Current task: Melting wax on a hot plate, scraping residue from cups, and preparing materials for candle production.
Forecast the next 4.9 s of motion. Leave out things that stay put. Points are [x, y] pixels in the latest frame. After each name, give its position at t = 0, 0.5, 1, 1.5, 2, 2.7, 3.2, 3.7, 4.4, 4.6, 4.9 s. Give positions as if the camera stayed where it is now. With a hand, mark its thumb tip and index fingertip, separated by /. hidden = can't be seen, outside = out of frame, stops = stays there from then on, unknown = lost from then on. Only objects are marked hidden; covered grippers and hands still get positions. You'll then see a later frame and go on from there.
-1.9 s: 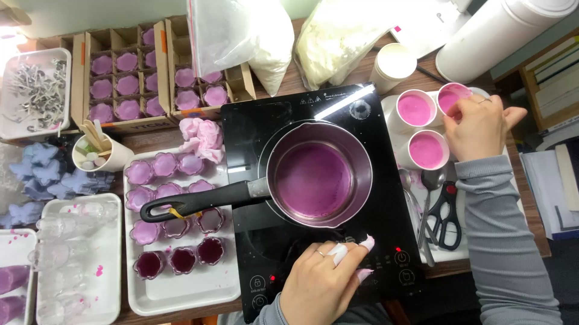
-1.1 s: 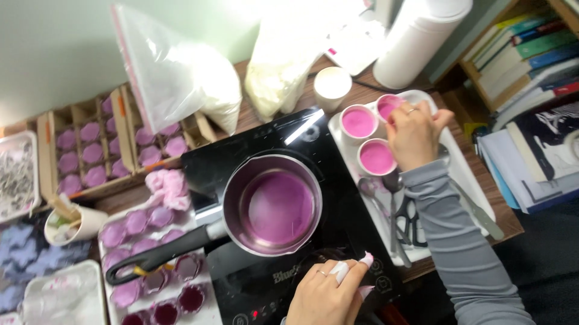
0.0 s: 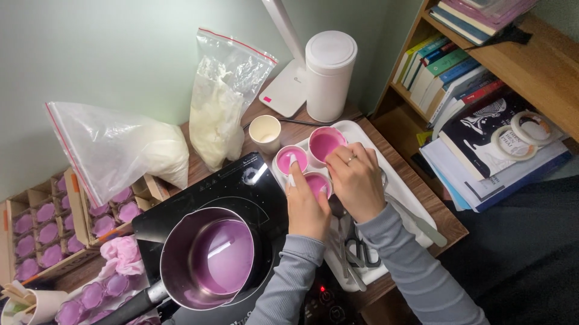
paper cup with pink wax residue: [327, 145] [318, 176] [261, 240] [184, 279] [174, 280] [154, 289] [166, 296] [154, 289] [164, 292] [165, 293] [154, 283]
pink wax block: [326, 147] [317, 179] [259, 241] [183, 279] [174, 280] [156, 288] [168, 294] [156, 290] [165, 293] [165, 293] [154, 285]
left hand: [320, 193]/[292, 162] [328, 190]/[300, 166] [277, 255]/[234, 218] [207, 295]/[155, 263] [190, 298]/[146, 263] [177, 283]/[145, 262] [174, 290]/[149, 266] [171, 281]/[115, 267] [183, 286]/[145, 264] [182, 288]/[147, 265] [168, 274]/[124, 262]
right hand: [326, 166]/[327, 162] [330, 202]/[330, 196] [268, 279]/[275, 199] [187, 314]/[183, 227] [172, 316]/[140, 248] outside/[116, 271] [163, 262]/[149, 263] [150, 251]/[145, 251] [153, 259]/[148, 262] [155, 262]/[152, 262] [142, 257]/[139, 254]

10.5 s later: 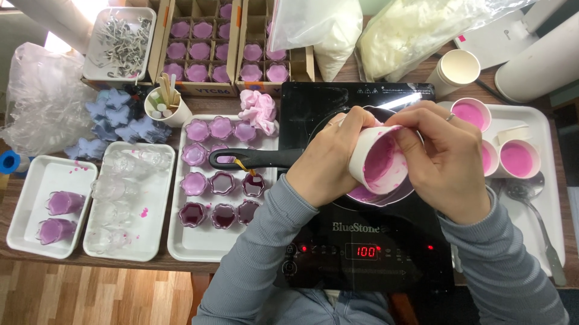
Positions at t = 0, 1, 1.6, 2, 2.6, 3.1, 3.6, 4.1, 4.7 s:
paper cup with pink wax residue: [379, 159] [381, 159] [386, 152] [381, 159] [386, 151] [382, 159] [381, 145] [384, 155] [381, 151]
pink wax block: [378, 160] [381, 160] [387, 152] [382, 160] [387, 150] [387, 159] [384, 143] [388, 157] hidden
left hand: [380, 165]/[376, 126] [383, 166]/[377, 125] [388, 157]/[379, 116] [382, 164]/[378, 127] [391, 157]/[378, 112] [391, 166]/[387, 120] [393, 154]/[377, 108] [390, 158]/[384, 118] [368, 147]/[375, 111]
right hand: [397, 127]/[391, 126] [396, 126]/[390, 124] [399, 119]/[392, 114] [398, 128]/[390, 122] [405, 120]/[402, 113] [404, 118]/[398, 120] [406, 108]/[401, 107] [402, 115]/[396, 117] [409, 138]/[391, 120]

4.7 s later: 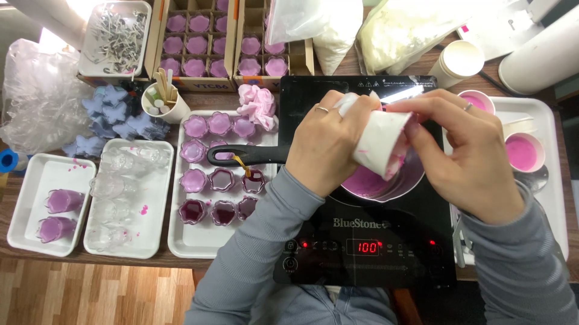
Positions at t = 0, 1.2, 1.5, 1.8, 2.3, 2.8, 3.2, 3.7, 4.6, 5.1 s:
paper cup with pink wax residue: [382, 142] [404, 132] [397, 126] [394, 124] [390, 123] [381, 114] [382, 113] [384, 109] [377, 112] [377, 113]
left hand: [368, 138]/[375, 100] [386, 153]/[388, 133] [374, 143]/[374, 134] [367, 136]/[369, 119] [362, 137]/[371, 119] [396, 125]/[356, 62] [400, 119]/[367, 60] [400, 116]/[370, 61] [400, 117]/[373, 77] [396, 119]/[370, 80]
right hand: [411, 128]/[392, 109] [394, 162]/[398, 101] [388, 153]/[388, 94] [380, 154]/[384, 93] [371, 158]/[381, 92] [366, 147]/[387, 83] [361, 145]/[389, 82] [368, 139]/[385, 82] [361, 162]/[364, 91] [358, 162]/[362, 95]

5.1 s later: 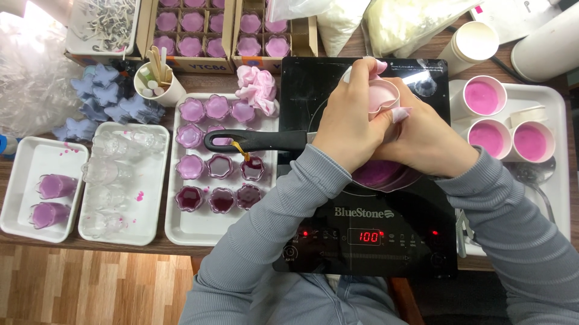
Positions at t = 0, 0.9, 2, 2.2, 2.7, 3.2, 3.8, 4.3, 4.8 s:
paper cup with pink wax residue: [384, 102] [397, 108] [379, 99] [389, 108] [392, 108] [378, 99] [403, 99] [396, 132] [467, 171]
left hand: [404, 109]/[378, 66] [453, 131]/[390, 77] [347, 57]/[370, 62] [361, 61]/[384, 67] [374, 71]/[387, 80] [331, 49]/[365, 61] [375, 134]/[379, 66] [388, 143]/[386, 94] [444, 192]/[470, 119]
right hand: [362, 154]/[368, 82] [365, 158]/[398, 68] [412, 92]/[410, 66] [412, 96]/[412, 80] [405, 85]/[414, 92] [383, 153]/[416, 34] [366, 135]/[446, 33] [400, 174]/[429, 95] [482, 166]/[500, 147]

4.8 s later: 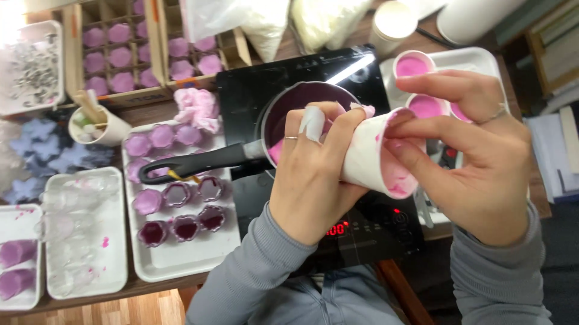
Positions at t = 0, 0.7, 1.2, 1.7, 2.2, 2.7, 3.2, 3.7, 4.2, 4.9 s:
paper cup with pink wax residue: [380, 153] [464, 181] [477, 189] [474, 187] [476, 179] [389, 153] [315, 132] [313, 129] [312, 131] [325, 123]
small metal spoon: hidden [431, 149] [431, 149] [431, 149] [450, 152] [490, 149] [345, 123] [376, 126] [331, 162] [365, 162]
left hand: [372, 176]/[367, 107] [448, 210]/[454, 153] [464, 192]/[478, 154] [466, 192]/[471, 155] [475, 196]/[473, 150] [387, 157]/[376, 112] [310, 135]/[301, 92] [324, 132]/[295, 88] [315, 133]/[298, 89] [311, 106]/[323, 78]
right hand: [391, 147]/[398, 127] [509, 168]/[516, 156] [436, 179]/[445, 171] [426, 179]/[444, 172] [460, 170]/[460, 161] [496, 164]/[506, 145] [374, 135]/[370, 116] [397, 122]/[389, 111] [374, 214]/[361, 191] [420, 220]/[404, 189]

